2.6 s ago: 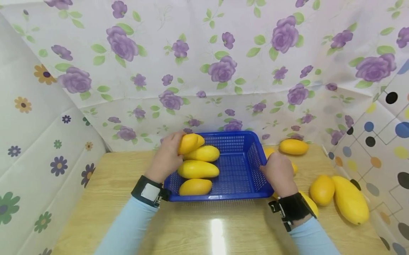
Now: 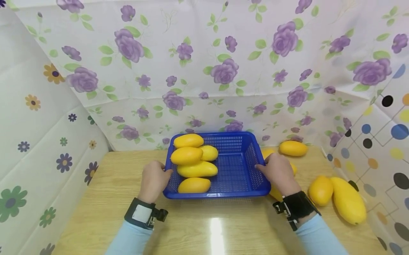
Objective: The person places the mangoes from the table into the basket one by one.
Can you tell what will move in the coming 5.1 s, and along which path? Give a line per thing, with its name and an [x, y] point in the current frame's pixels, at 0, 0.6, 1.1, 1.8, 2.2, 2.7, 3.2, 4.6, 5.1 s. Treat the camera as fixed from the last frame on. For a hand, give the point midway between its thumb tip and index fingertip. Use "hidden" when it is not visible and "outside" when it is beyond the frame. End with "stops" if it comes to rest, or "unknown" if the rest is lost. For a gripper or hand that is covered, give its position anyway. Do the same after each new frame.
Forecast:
long yellow mango: [291, 198] [291, 198] [291, 198] [287, 197] [287, 198] [286, 177] [248, 142] [228, 155] [229, 156]
right hand: [257, 168] [283, 156] [289, 171] [280, 194] [282, 195] [283, 177] [245, 141] [223, 151] [224, 150]

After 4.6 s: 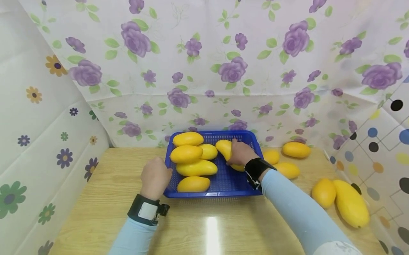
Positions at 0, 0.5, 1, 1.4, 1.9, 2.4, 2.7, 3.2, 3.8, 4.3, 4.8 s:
orange-yellow oval mango: [285, 170] [285, 170] [285, 170] [285, 170] [285, 170] [285, 170] [289, 169] [287, 173] [286, 177] [286, 164] [263, 145]
right hand: [227, 151] [228, 150] [235, 145] [261, 140] [274, 156] [272, 165] [274, 166] [278, 169] [279, 178] [278, 167] [255, 152]

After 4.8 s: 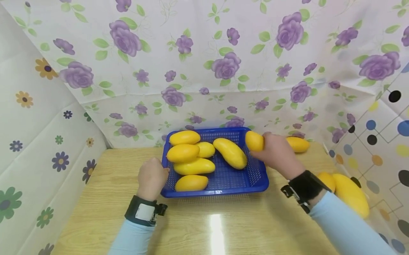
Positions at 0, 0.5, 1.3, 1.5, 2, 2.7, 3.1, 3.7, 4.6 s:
orange-yellow oval mango: [257, 143] [228, 154] [221, 164] [226, 174] stops
right hand: [252, 149] [227, 160] [217, 166] [217, 168] [217, 169] [235, 143] [261, 134] [257, 154] [262, 157]

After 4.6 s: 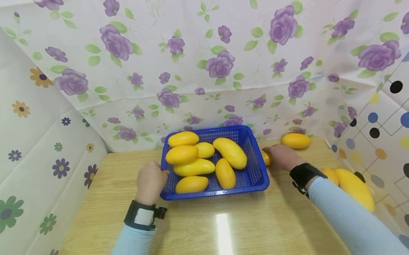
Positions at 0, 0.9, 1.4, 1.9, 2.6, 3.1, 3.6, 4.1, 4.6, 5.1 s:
orange-yellow oval mango: [268, 157] [277, 152] [268, 132] [240, 157] [242, 172] stops
right hand: [262, 155] [271, 157] [260, 139] [235, 163] [234, 173] [237, 171] [239, 158] [260, 134] [281, 140] [284, 143]

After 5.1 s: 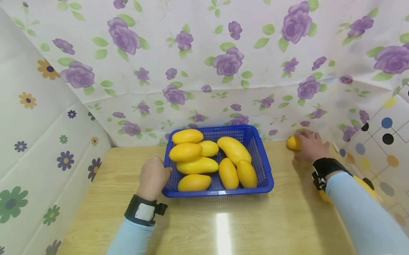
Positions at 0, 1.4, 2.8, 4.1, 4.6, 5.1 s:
orange-yellow oval mango: [299, 144] [298, 155] [240, 131] [235, 135] [237, 135] [238, 135]
right hand: [290, 145] [291, 154] [233, 132] [230, 137] [235, 134] [260, 128]

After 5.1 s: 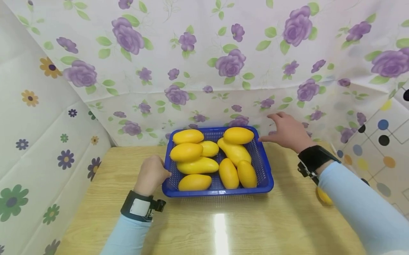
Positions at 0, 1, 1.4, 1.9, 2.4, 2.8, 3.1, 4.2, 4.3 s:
orange-yellow oval mango: [326, 195] [326, 195] [325, 191] [324, 189] [317, 178] [310, 177] [301, 169] [228, 138] [222, 141]
right hand: [260, 128] [312, 170] [312, 180] [309, 181] [307, 178] [301, 176] [293, 165] [228, 136] [223, 137]

